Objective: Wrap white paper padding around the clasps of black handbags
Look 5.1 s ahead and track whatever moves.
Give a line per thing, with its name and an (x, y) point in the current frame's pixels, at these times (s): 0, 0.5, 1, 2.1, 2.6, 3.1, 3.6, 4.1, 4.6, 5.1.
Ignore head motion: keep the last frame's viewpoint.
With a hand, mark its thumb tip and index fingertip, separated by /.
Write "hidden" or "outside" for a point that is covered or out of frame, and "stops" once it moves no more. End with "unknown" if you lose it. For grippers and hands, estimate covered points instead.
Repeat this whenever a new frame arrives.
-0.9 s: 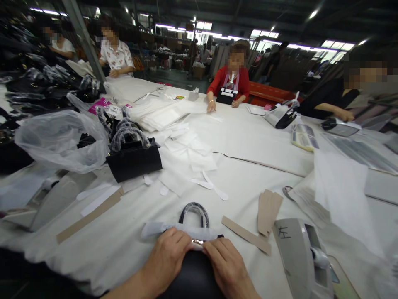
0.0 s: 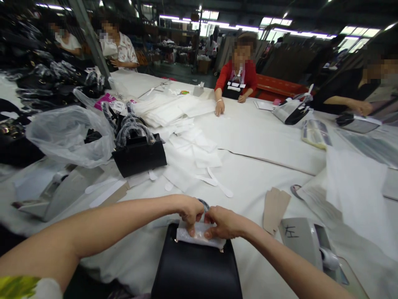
black handbag with wrapped handles: (197, 262) (198, 264) (199, 268) (207, 277) (203, 271) (205, 272) (201, 271) (201, 277) (198, 274) (196, 274)
white paper padding: (200, 235) (203, 238) (206, 242) (210, 247) (207, 252) (208, 252) (204, 249) (208, 249) (204, 246) (205, 245)
piece of clear tape: hidden hidden hidden hidden hidden outside outside (224, 257) (213, 244) (208, 243)
left hand: (190, 236)/(198, 225) (188, 237)/(195, 234) (202, 239)/(203, 241) (194, 257)/(214, 248) (200, 266)/(213, 258) (202, 266)/(213, 258) (199, 265)/(212, 256) (201, 264)/(213, 252) (199, 263)/(212, 253) (196, 258)/(209, 253)
right hand: (208, 237)/(206, 228) (210, 238)/(213, 236) (216, 238)/(212, 242) (218, 255)/(209, 252) unknown

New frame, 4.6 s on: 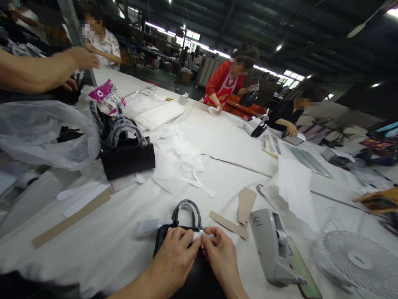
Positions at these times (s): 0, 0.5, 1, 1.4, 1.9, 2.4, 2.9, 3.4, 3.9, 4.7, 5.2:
black handbag with wrapped handles: (192, 261) (190, 262) (191, 264) (189, 263) (185, 262) (185, 257) (184, 259) (184, 261) stops
white paper padding: (196, 237) (196, 236) (195, 236) (192, 233) (191, 232) (188, 230) (185, 231) (182, 231) (176, 234) (186, 236) (189, 238)
left hand: (193, 251)/(203, 241) (190, 248)/(200, 242) (186, 243)/(198, 243) (182, 231)/(186, 228) (181, 226)/(182, 228) (180, 220)/(181, 225) (177, 229)/(180, 230) (178, 235)/(179, 235) (179, 278)/(183, 239) (175, 268)/(178, 239) (175, 268)/(181, 241)
right hand: (204, 233)/(203, 232) (202, 237)/(197, 231) (201, 235)/(203, 233) (200, 236)/(200, 232) (188, 244)/(180, 232) (182, 243)/(176, 229) (184, 236)/(177, 232) (186, 233)/(179, 234) (189, 236)/(185, 234) unknown

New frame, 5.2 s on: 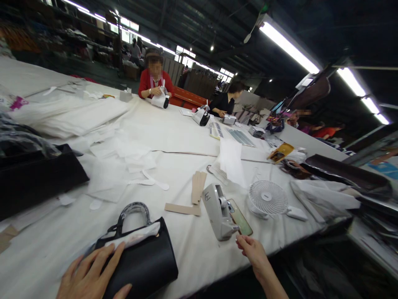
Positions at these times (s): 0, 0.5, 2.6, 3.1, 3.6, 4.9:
black handbag with wrapped handles: (133, 260) (132, 259) hidden hidden (134, 246) (134, 249)
white paper padding: (134, 237) (128, 234) hidden hidden (117, 239) (137, 228)

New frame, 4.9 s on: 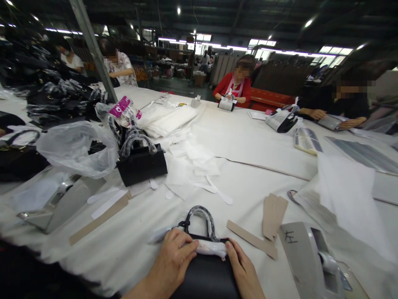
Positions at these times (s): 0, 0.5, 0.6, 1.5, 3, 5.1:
black handbag with wrapped handles: (200, 269) (200, 268) (199, 272) (202, 263) (192, 248) (201, 252)
white paper padding: (205, 248) (204, 249) (204, 254) (198, 289) hidden hidden
left hand: (193, 249)/(203, 244) (178, 239)/(177, 231) (178, 241)/(178, 231) (158, 250)/(161, 237) (188, 219)/(185, 225) (177, 231)/(180, 238)

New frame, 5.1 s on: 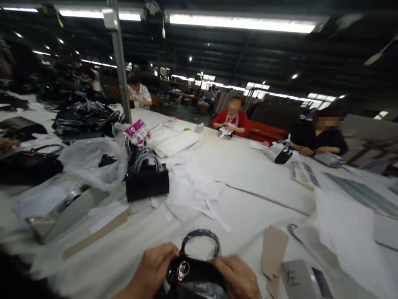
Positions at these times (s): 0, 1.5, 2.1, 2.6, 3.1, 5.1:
black handbag with wrapped handles: (197, 279) outside outside (191, 298) (186, 294) (190, 289)
tan cardboard strip: hidden (251, 285) (220, 293) outside (177, 298) hidden
left hand: (174, 253)/(177, 262) outside outside outside outside (171, 260)/(160, 267)
right hand: (223, 267)/(211, 263) outside unknown

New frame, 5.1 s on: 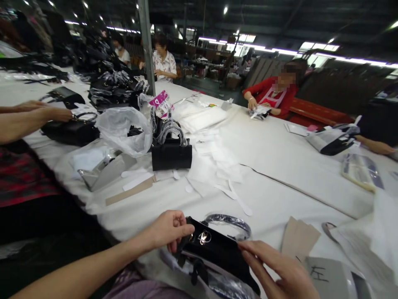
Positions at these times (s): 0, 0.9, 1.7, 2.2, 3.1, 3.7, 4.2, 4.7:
black handbag with wrapped handles: (215, 257) (201, 248) (190, 237) (192, 244) (189, 241) (191, 247) (197, 249) (201, 252)
left hand: (197, 228)/(185, 230) (170, 225)/(163, 229) (163, 223)/(172, 221) (166, 223)/(172, 224) (165, 223)/(171, 221) (166, 224)/(172, 224) (207, 284)/(209, 268) (193, 283)/(201, 270)
right hand: (246, 256)/(237, 246) (211, 242)/(200, 238) (172, 247)/(170, 257) (149, 265)/(142, 263) (179, 238)/(174, 243) (199, 276)/(197, 249) unknown

